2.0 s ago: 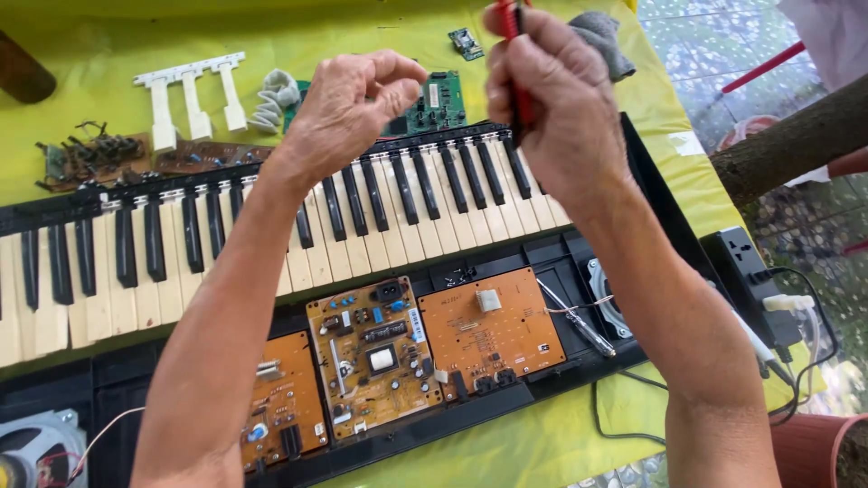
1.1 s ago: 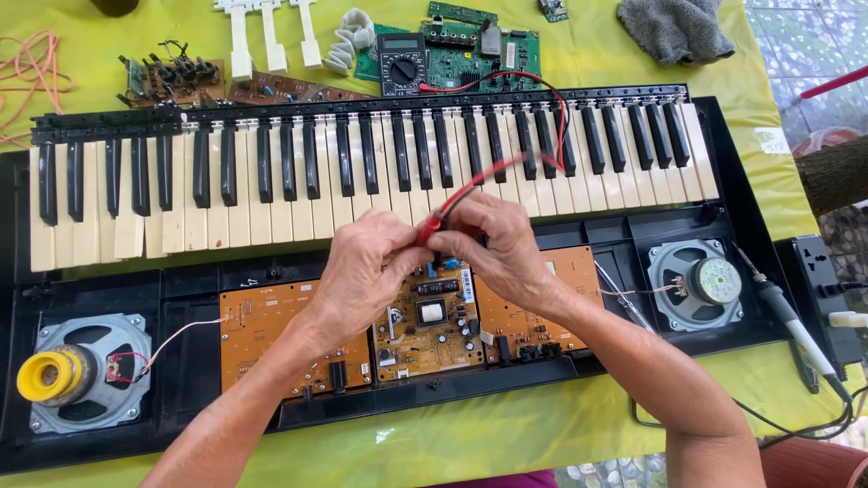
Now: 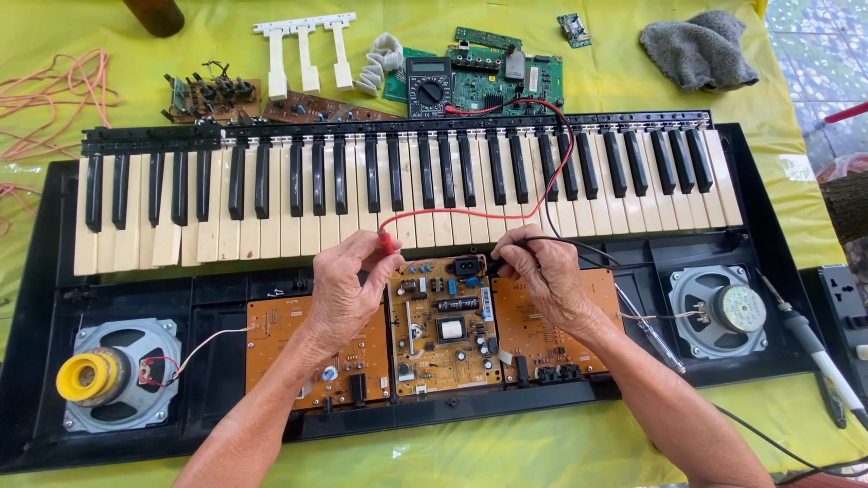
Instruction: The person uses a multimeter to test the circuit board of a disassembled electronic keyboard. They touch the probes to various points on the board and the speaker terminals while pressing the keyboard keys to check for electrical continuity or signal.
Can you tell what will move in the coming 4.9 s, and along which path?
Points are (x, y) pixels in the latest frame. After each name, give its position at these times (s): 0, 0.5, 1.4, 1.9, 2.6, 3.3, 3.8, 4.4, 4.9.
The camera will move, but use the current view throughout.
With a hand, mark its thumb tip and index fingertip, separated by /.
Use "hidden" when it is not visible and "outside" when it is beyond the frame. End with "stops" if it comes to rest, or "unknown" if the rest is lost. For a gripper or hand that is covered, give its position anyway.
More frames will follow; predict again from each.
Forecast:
black multimeter probe: (502, 259) (498, 259) (495, 237) (498, 245) (503, 238) (491, 246) (504, 241) stops
left hand: (401, 252)/(400, 245) (406, 260)/(406, 254) (412, 266)/(408, 267) (411, 260)/(404, 255) (405, 251)/(410, 246) (409, 254)/(408, 254) stops
right hand: (505, 244)/(499, 251) (494, 245)/(491, 249) (475, 236)/(479, 239) (482, 252)/(483, 246) (486, 242)/(491, 235) (476, 251)/(482, 244) (487, 243)/(493, 237) stops

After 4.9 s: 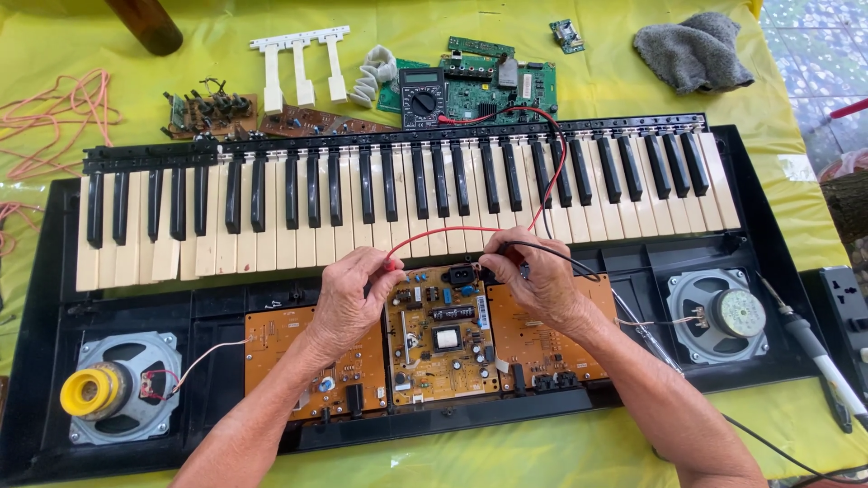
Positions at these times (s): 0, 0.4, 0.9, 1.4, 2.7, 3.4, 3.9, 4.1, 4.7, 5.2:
right hand: (481, 254)/(485, 249) (476, 258)/(480, 253) (480, 252)/(484, 248) (480, 254)/(484, 250) (495, 241)/(499, 241) (496, 231)/(501, 230) (503, 226)/(508, 225) (489, 246)/(499, 243) (473, 257)/(478, 253) (472, 259)/(477, 252)

